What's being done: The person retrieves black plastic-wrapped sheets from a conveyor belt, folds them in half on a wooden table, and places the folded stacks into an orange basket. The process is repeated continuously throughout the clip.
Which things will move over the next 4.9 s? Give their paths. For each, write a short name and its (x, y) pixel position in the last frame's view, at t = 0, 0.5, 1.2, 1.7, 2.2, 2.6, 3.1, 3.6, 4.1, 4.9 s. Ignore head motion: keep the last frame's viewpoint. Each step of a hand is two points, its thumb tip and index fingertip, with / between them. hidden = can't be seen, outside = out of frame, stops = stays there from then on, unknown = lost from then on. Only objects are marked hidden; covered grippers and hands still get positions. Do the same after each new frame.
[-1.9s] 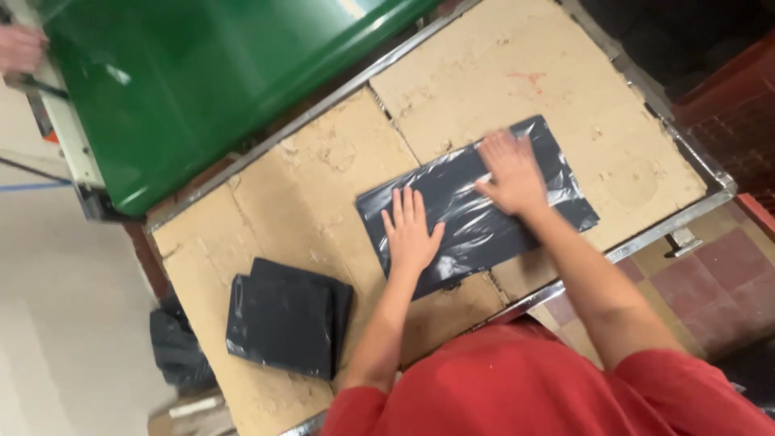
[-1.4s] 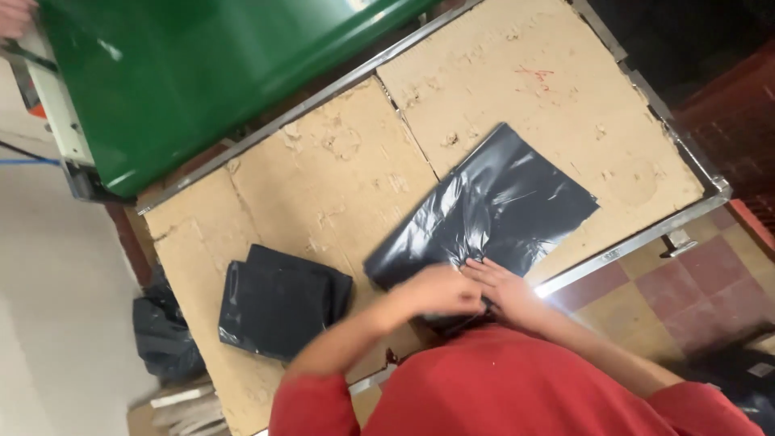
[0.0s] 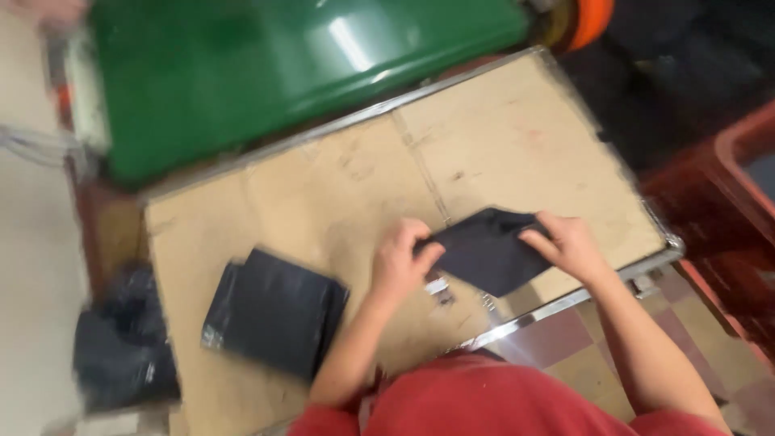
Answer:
black plastic sheet, folded: (487, 248) (492, 242) (272, 298) (263, 308) (288, 304) (318, 323) (577, 233) outside outside outside
left hand: (436, 246)/(419, 235) (215, 299)/(212, 295) (174, 322)/(201, 299) (215, 312)/(192, 306) (249, 285)/(223, 271) (302, 281)/(293, 269) (544, 225)/(523, 198) outside (727, 233)/(724, 233) (545, 238)/(546, 238)
right hand: (527, 235)/(535, 232) (525, 238)/(544, 245) (298, 273)/(300, 272) (277, 307)/(275, 279) (289, 409)/(263, 384) (322, 309)/(334, 258) (646, 231)/(643, 224) outside outside outside

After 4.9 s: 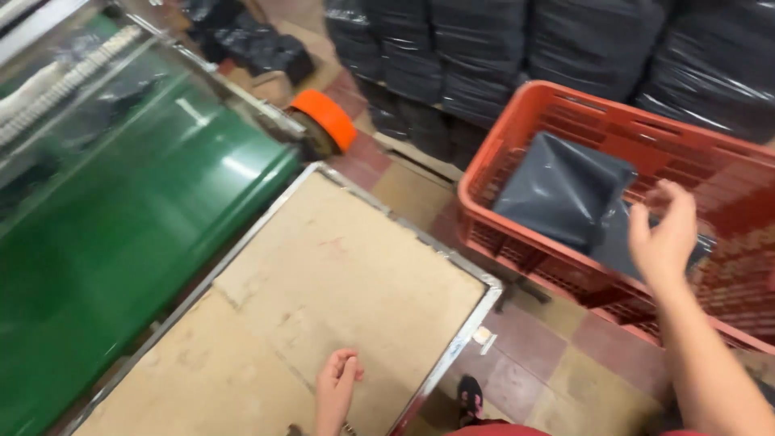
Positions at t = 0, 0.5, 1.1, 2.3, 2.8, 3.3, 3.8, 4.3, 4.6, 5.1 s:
glossy black plastic sheet: hidden hidden hidden outside (21, 341) outside outside outside outside outside
glossy black plastic sheet: hidden hidden hidden (88, 176) (146, 208) (204, 316) stops
left hand: (351, 360)/(356, 357) outside outside (73, 406)/(101, 388) (35, 429)/(74, 405) outside outside outside outside outside
right hand: (636, 211)/(654, 190) (288, 412)/(293, 374) (277, 418)/(290, 370) (227, 274)/(237, 270) (231, 248)/(244, 255) outside/(272, 423) outside (209, 421)/(232, 391) outside/(255, 432) outside/(272, 414)

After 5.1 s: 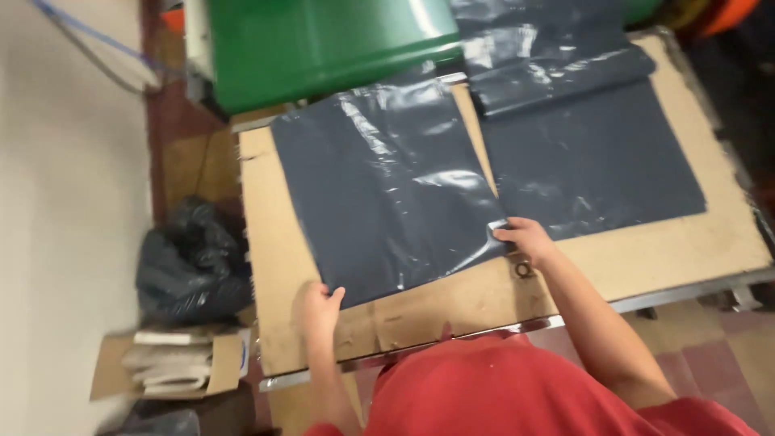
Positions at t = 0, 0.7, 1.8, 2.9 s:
glossy black plastic sheet: (387, 188) (402, 211) (408, 258) (422, 272)
left hand: (341, 290)/(327, 294) (337, 296)/(324, 286) (271, 224)/(301, 228) (386, 361)/(375, 359)
right hand: (491, 232)/(499, 222) (506, 258)/(517, 240) (508, 261)/(503, 253) (395, 362)/(387, 317)

